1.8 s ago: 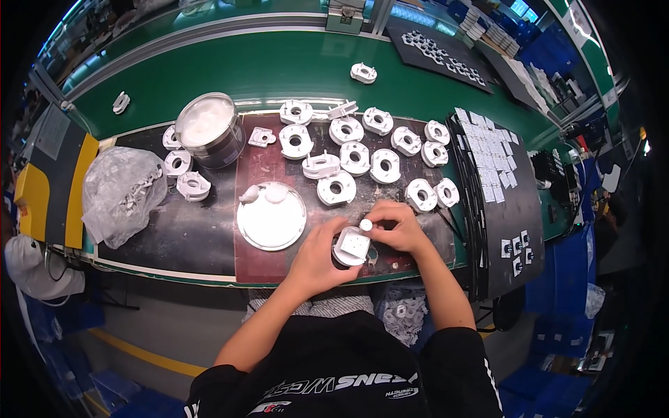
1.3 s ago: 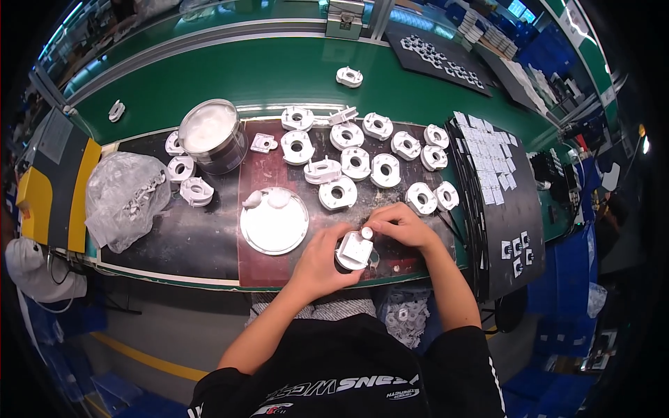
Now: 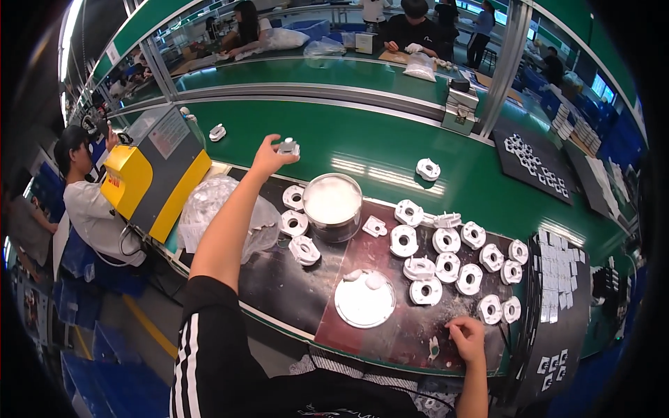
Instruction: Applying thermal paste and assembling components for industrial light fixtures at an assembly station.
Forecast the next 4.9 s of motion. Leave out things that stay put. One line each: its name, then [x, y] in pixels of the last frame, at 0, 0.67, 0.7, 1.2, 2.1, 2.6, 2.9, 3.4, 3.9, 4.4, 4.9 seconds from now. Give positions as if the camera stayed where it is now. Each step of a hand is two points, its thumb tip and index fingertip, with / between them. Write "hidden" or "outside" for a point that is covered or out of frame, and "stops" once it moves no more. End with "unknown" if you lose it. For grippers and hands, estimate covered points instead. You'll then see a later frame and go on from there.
white round plastic housing: [287, 149] [212, 152] stops
white plastic pin: [289, 140] [246, 156] [246, 156] [246, 156] [246, 156] [246, 156] [246, 156] [246, 156] [246, 156] hidden hidden
white round plastic housing: [428, 169] [428, 169] [428, 169] [428, 169] [428, 169] [428, 169] [428, 169] [428, 169] [342, 155] [422, 233] [418, 339]
bunch of white plastic pins: [255, 235] [255, 235] [255, 235] [255, 235] [264, 242] [275, 259] [266, 259] [264, 253] [271, 259] [267, 256] [271, 261]
left hand: [298, 159]/[278, 136] [263, 240]/[265, 240] [260, 249]/[264, 248] [256, 219]/[251, 207] [274, 241]/[267, 230] [263, 247]/[268, 241] [296, 306]/[274, 270] [310, 286]/[299, 257] [307, 286]/[302, 270] [307, 290]/[303, 277] [308, 294]/[295, 266]
right hand: [450, 327]/[448, 328] [453, 327]/[452, 329] [453, 326]/[452, 328] [445, 326]/[446, 325] [441, 328]/[441, 327] [443, 325]/[444, 324] [447, 324]/[447, 324] [386, 177]/[389, 173] [345, 165]/[330, 149] [408, 260]/[400, 211] [407, 353]/[425, 321]

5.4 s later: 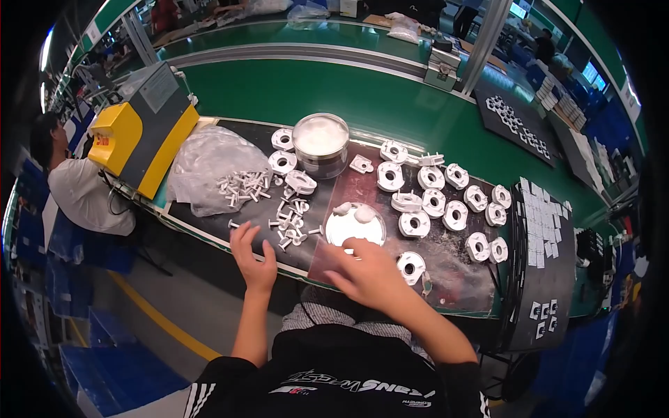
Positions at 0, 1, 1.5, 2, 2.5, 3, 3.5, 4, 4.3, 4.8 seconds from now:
white round plastic housing: [411, 268] [411, 268] [424, 274] [418, 282] [407, 277] [413, 277] [413, 277] [407, 276] stops
small square plate: [535, 310] [535, 310] [535, 310] [533, 309] [486, 294] [428, 285] [423, 295] [433, 278] [410, 274] [408, 274]
white plastic pin: [316, 231] [375, 262] [435, 274] [435, 274] [435, 274] hidden hidden hidden hidden hidden
left hand: [267, 243]/[257, 227] [351, 299]/[355, 281] [397, 291]/[411, 268] [400, 298]/[407, 263] [401, 297]/[400, 261] [427, 300]/[423, 268] [421, 311]/[419, 275] [410, 294]/[404, 251] stops
right hand: [333, 274]/[334, 246] [386, 267]/[387, 259] [471, 301]/[479, 298] [530, 310]/[538, 305] [489, 304]/[500, 276] [418, 298]/[432, 283] [423, 310]/[430, 293] [432, 293]/[437, 278] [416, 293]/[417, 277] [411, 291]/[412, 278]

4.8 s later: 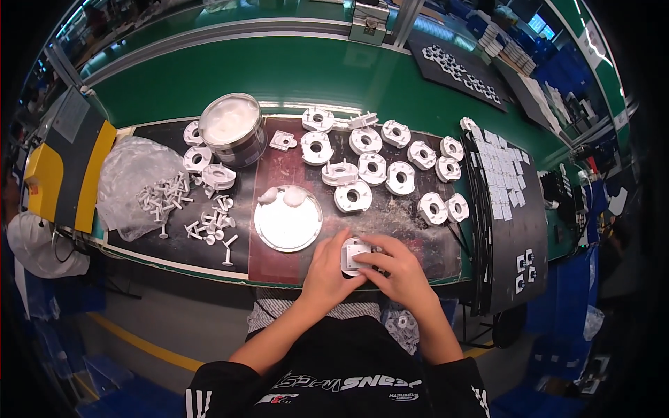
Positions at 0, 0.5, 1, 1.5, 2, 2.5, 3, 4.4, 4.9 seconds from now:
white plastic pin: hidden hidden hidden hidden [385, 249] [304, 191] hidden hidden hidden
left hand: [362, 272]/[345, 229] [361, 275]/[345, 234] [356, 277]/[347, 243] stops
right hand: [365, 272]/[361, 258] [364, 271]/[360, 260] [361, 275]/[355, 263] [379, 267]/[378, 251] [393, 250]/[393, 242] [313, 198]/[310, 188] [306, 190]/[305, 185] [313, 193]/[307, 185] [306, 190]/[302, 186]

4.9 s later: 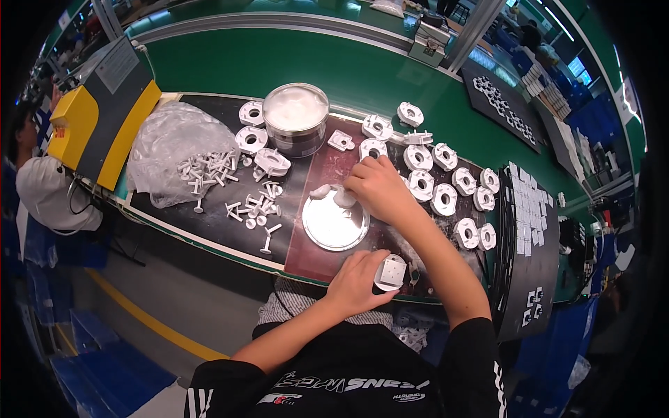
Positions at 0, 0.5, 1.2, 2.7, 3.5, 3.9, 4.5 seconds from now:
white round plastic housing: [390, 273] [389, 272] [390, 274] [389, 273] [390, 274] [279, 171] [242, 80]
small square plate: [392, 272] [391, 271] [391, 272] [388, 271] [388, 271] [277, 168] [241, 81]
white plastic pin: hidden hidden [394, 222] [396, 255] [392, 258] [316, 161] [242, 73]
left hand: [392, 291]/[387, 250] [391, 290]/[387, 250] [391, 291]/[386, 250] [387, 290]/[381, 248] [386, 291]/[382, 250] [294, 200]/[254, 137] [247, 93]/[231, 68]
right hand: [355, 193]/[352, 188] [354, 191]/[353, 188] [391, 224]/[391, 215] [398, 260]/[395, 252] [396, 247]/[393, 250] [410, 244]/[405, 250] [405, 252]/[402, 254]

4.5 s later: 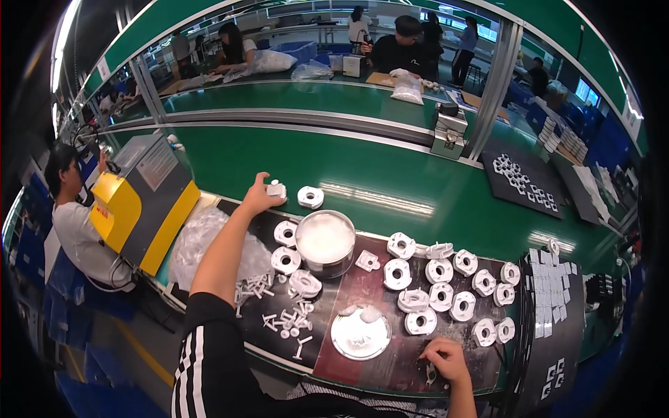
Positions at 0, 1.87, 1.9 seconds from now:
white round plastic housing: [275, 192] [280, 220] [280, 220]
white round plastic housing: [310, 196] [412, 367] [411, 367]
small square plate: [551, 372] [486, 379] [482, 379]
left hand: [281, 202]/[264, 174] [406, 385]/[410, 370] [406, 385]/[410, 369]
right hand: [425, 354]/[423, 355] [491, 383]/[495, 369] [486, 383]/[489, 369]

